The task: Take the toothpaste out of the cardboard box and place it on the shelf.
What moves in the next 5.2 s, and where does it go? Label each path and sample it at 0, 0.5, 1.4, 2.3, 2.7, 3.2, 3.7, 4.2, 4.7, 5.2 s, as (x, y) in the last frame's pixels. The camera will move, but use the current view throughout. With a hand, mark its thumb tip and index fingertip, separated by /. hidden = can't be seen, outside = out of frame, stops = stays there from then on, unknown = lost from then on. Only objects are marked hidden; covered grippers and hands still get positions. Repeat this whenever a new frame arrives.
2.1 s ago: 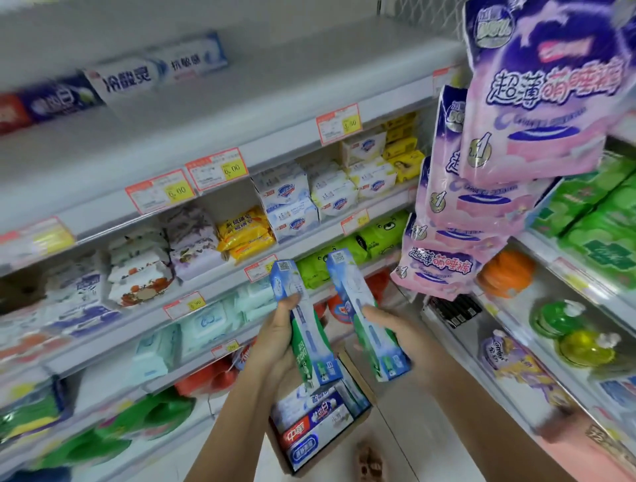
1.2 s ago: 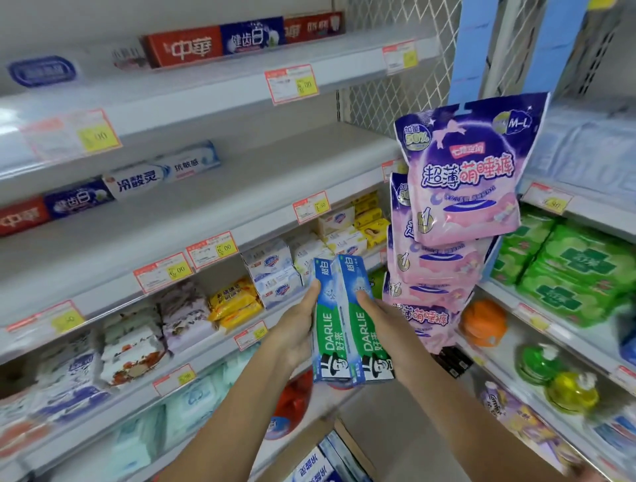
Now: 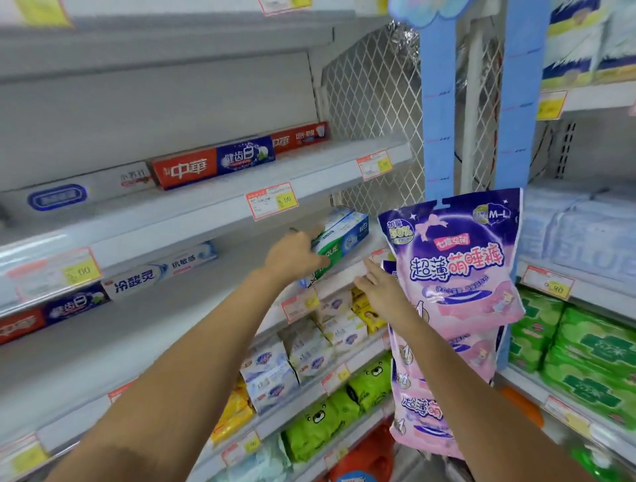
green and blue Darlie toothpaste box: (326, 236) (358, 230) (362, 225) (312, 205) (311, 206) (306, 213) stops
green and blue Darlie toothpaste box: (336, 246) (363, 241) (368, 236) (317, 213) stops
left hand: (327, 261)/(322, 228) (365, 246)/(361, 223) (356, 244)/(341, 230) (304, 222)/(287, 212) (290, 227)/(275, 219) (328, 313)/(328, 326) outside outside outside outside
right hand: (352, 277)/(360, 256) (368, 293)/(362, 262) (362, 280)/(363, 258) (349, 269)/(352, 247) (348, 269)/(352, 246) (349, 347)/(359, 355) outside outside outside outside

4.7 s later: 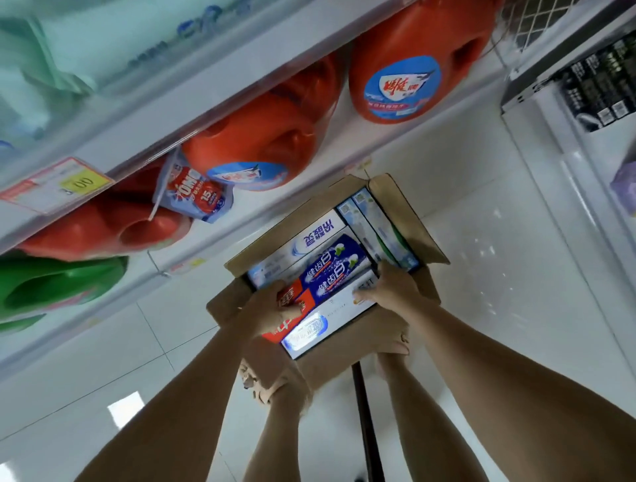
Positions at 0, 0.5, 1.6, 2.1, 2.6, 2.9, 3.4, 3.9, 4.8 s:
red and blue Zhonghua toothpaste box: (314, 285) (310, 299) hidden hidden hidden hidden hidden hidden hidden
right hand: (352, 290)/(378, 258) (351, 301)/(380, 275) unknown

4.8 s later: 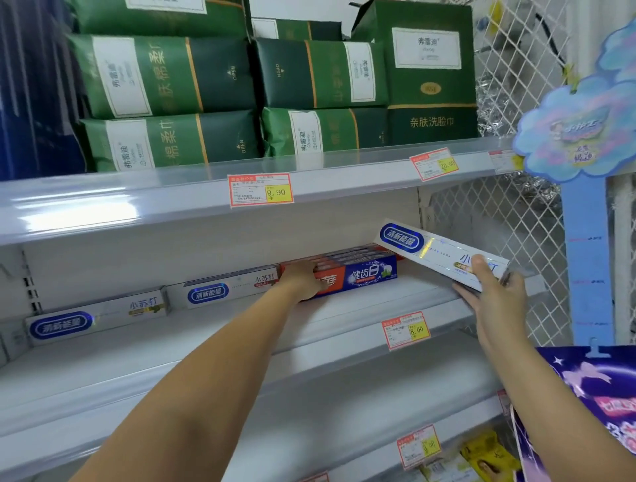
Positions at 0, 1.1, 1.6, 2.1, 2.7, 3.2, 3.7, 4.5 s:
red and blue Zhonghua toothpaste box: (343, 276) (362, 276) stops
white baking soda toothpaste box with blue oval: (441, 254) (101, 323) (83, 324) (85, 322) (81, 323) (99, 319) (100, 318) outside
left hand: (328, 283)/(317, 271) (54, 379)/(59, 361) (57, 379)/(69, 344) (74, 368)/(84, 339) (75, 341)/(57, 333) (54, 334)/(53, 331) (51, 338)/(52, 329) (69, 446)/outside
right hand: (478, 257)/(487, 266) (131, 306)/(159, 296) (133, 314)/(153, 298) (106, 329)/(126, 294) (118, 330)/(131, 302) (132, 324)/(142, 290) (122, 326)/(147, 292) (154, 385)/(196, 414)

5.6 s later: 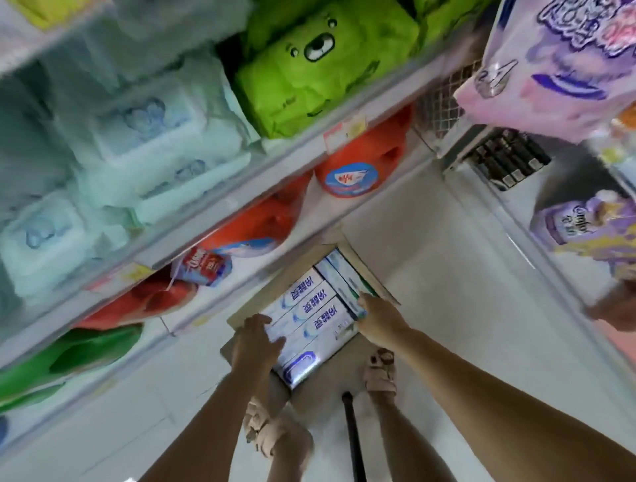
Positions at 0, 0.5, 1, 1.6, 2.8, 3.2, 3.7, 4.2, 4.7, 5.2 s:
pair of white and blue Lengsuanling toothpaste boxes: (295, 302) (295, 302) (283, 307) (284, 313) (296, 278) (310, 313) (240, 375) hidden hidden hidden
left hand: (282, 338)/(270, 322) (299, 327)/(274, 299) (277, 336)/(265, 309) (305, 323)/(274, 299) (320, 308)/(276, 266) (283, 291)/(288, 295) (131, 328)/(225, 298) outside/(117, 405) unknown
right hand: (356, 320)/(358, 302) (315, 304)/(325, 275) (298, 297)/(317, 277) (303, 293)/(309, 286) (321, 297)/(314, 295) (343, 375)/(324, 301) outside/(297, 382) unknown

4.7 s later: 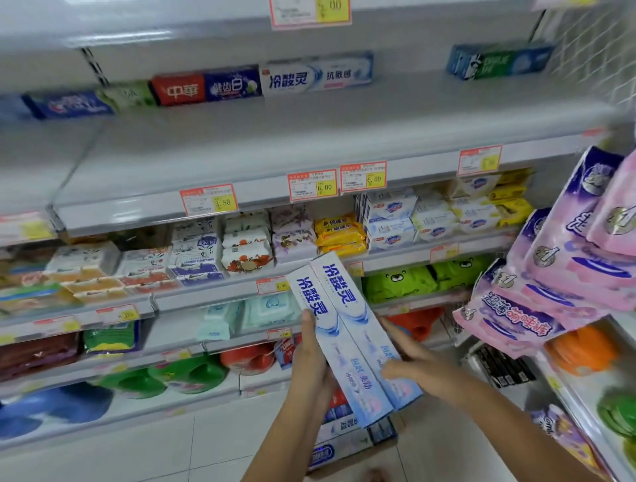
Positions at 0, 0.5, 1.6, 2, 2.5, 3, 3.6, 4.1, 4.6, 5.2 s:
pair of white and blue Lengsuanling toothpaste boxes: (354, 338) (297, 337) outside outside (117, 142) (292, 133) (332, 112) (336, 94) (329, 88) (333, 86)
left hand: (319, 302)/(343, 307) (287, 293)/(312, 294) outside outside outside/(84, 141) (248, 147)/(230, 138) (297, 140)/(289, 127) (300, 120)/(289, 120) (292, 109)/(272, 107) (289, 130)/(272, 116)
right hand: (373, 369)/(368, 316) (300, 332)/(297, 316) outside outside (188, 175)/(131, 107) (318, 155)/(296, 104) (356, 135)/(330, 78) (371, 114)/(371, 92) (368, 100)/(368, 97) (391, 94)/(397, 88)

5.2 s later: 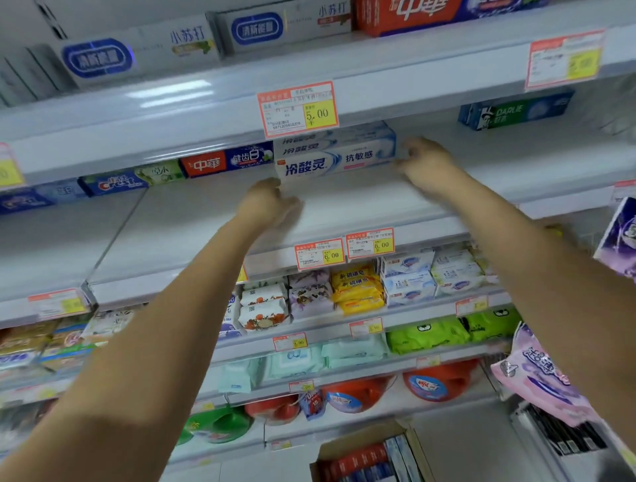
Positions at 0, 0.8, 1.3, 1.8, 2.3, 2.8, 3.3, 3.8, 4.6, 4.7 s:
white and blue Lengsuanling toothpaste box: hidden outside outside outside (338, 474) (329, 468) (312, 454) (297, 436) (36, 211) (26, 169)
white baking soda toothpaste box with mint leaf: hidden outside outside outside outside outside (395, 444) (388, 410) outside outside
left hand: (297, 197)/(282, 183) (361, 461)/(356, 461) outside/(351, 479) outside outside/(333, 476) (332, 452)/(335, 475) (320, 433)/(325, 456) (310, 430)/(309, 413) outside/(42, 165) outside/(24, 114)
right hand: (394, 158)/(401, 150) (431, 472)/(426, 461) outside outside outside outside (428, 481)/(417, 457) (451, 444)/(415, 384) (359, 65)/(314, 82) (300, 18)/(283, 28)

